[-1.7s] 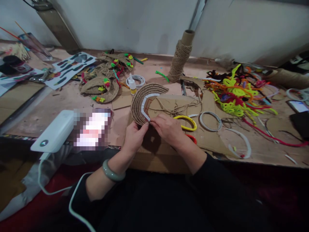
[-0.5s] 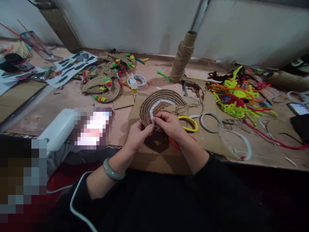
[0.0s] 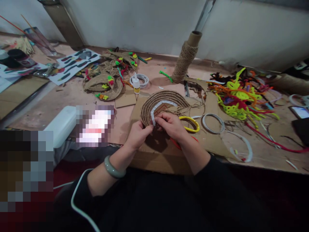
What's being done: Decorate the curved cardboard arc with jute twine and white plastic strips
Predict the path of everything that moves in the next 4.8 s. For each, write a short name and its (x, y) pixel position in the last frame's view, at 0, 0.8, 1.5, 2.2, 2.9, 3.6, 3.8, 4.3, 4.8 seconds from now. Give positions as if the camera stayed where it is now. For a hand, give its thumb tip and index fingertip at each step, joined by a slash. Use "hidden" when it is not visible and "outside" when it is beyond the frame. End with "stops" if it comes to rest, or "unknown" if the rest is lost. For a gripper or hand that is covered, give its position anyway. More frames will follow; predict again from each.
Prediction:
twine-covered cardboard arc with white strip: (159, 98) (159, 97) (164, 96) (167, 118) (165, 132) (158, 145) stops
left hand: (155, 126)/(156, 124) (154, 125)/(156, 125) (155, 124)/(154, 123) (149, 121)/(146, 124) (151, 123)/(147, 111) (155, 125)/(153, 117) (157, 126)/(154, 116) stops
right hand: (155, 118)/(156, 124) (154, 121)/(154, 123) (158, 115)/(158, 119) (169, 111)/(166, 103) (159, 119)/(157, 116) (157, 123)/(156, 125) (157, 123)/(157, 125) (158, 122)/(158, 125) (158, 122)/(159, 125)

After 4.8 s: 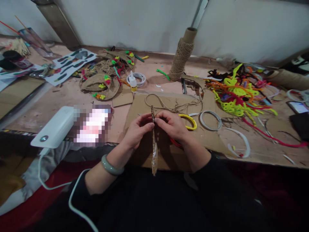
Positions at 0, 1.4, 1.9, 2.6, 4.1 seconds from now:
twine-covered cardboard arc with white strip: (154, 143) (157, 143) (157, 143) (155, 140) (158, 111)
left hand: (155, 124)/(153, 115) (156, 125)/(154, 116) (156, 125)/(154, 116) (155, 123)/(153, 115) (138, 115)/(137, 115)
right hand: (155, 120)/(156, 123) (156, 118)/(158, 122) (156, 118)/(158, 122) (155, 118)/(156, 121) (173, 102)/(172, 97)

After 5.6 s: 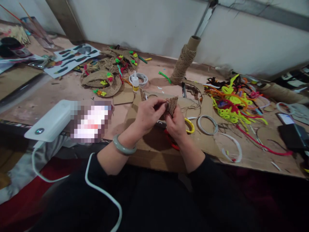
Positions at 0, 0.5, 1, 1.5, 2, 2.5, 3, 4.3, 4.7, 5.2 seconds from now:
twine-covered cardboard arc with white strip: (167, 110) (166, 109) (165, 108) (165, 108) (166, 109) (182, 98) (163, 109) (168, 110) stops
left hand: (166, 105)/(168, 103) (163, 103)/(165, 104) (163, 105)/(165, 104) (162, 104)/(164, 105) (163, 105)/(165, 106) (160, 102)/(160, 99) (162, 104)/(163, 103) (165, 106)/(166, 107) stops
right hand: (165, 112)/(165, 101) (164, 112)/(163, 104) (164, 114)/(162, 104) (164, 114)/(162, 105) (164, 114)/(162, 104) (189, 104)/(194, 91) (167, 109)/(166, 101) (165, 114)/(163, 102) stops

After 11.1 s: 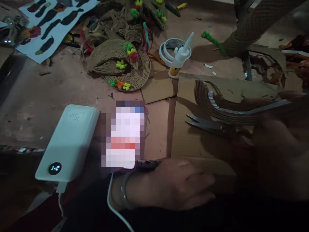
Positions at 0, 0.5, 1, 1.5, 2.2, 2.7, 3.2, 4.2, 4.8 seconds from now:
twine-covered cardboard arc with white strip: hidden (241, 117) (232, 118) (284, 124) (284, 124) (280, 123) (277, 123) (275, 126) (278, 122)
left hand: (216, 200)/(212, 179) (234, 197)/(224, 173) unknown

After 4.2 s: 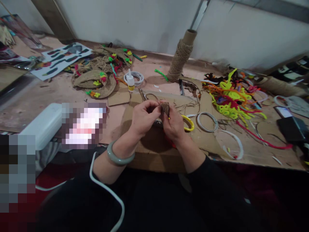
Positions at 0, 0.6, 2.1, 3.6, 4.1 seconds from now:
left hand: (163, 107)/(160, 109) (160, 108)/(160, 109) (150, 98)/(151, 103) (146, 96)/(145, 98) (166, 105)/(161, 108)

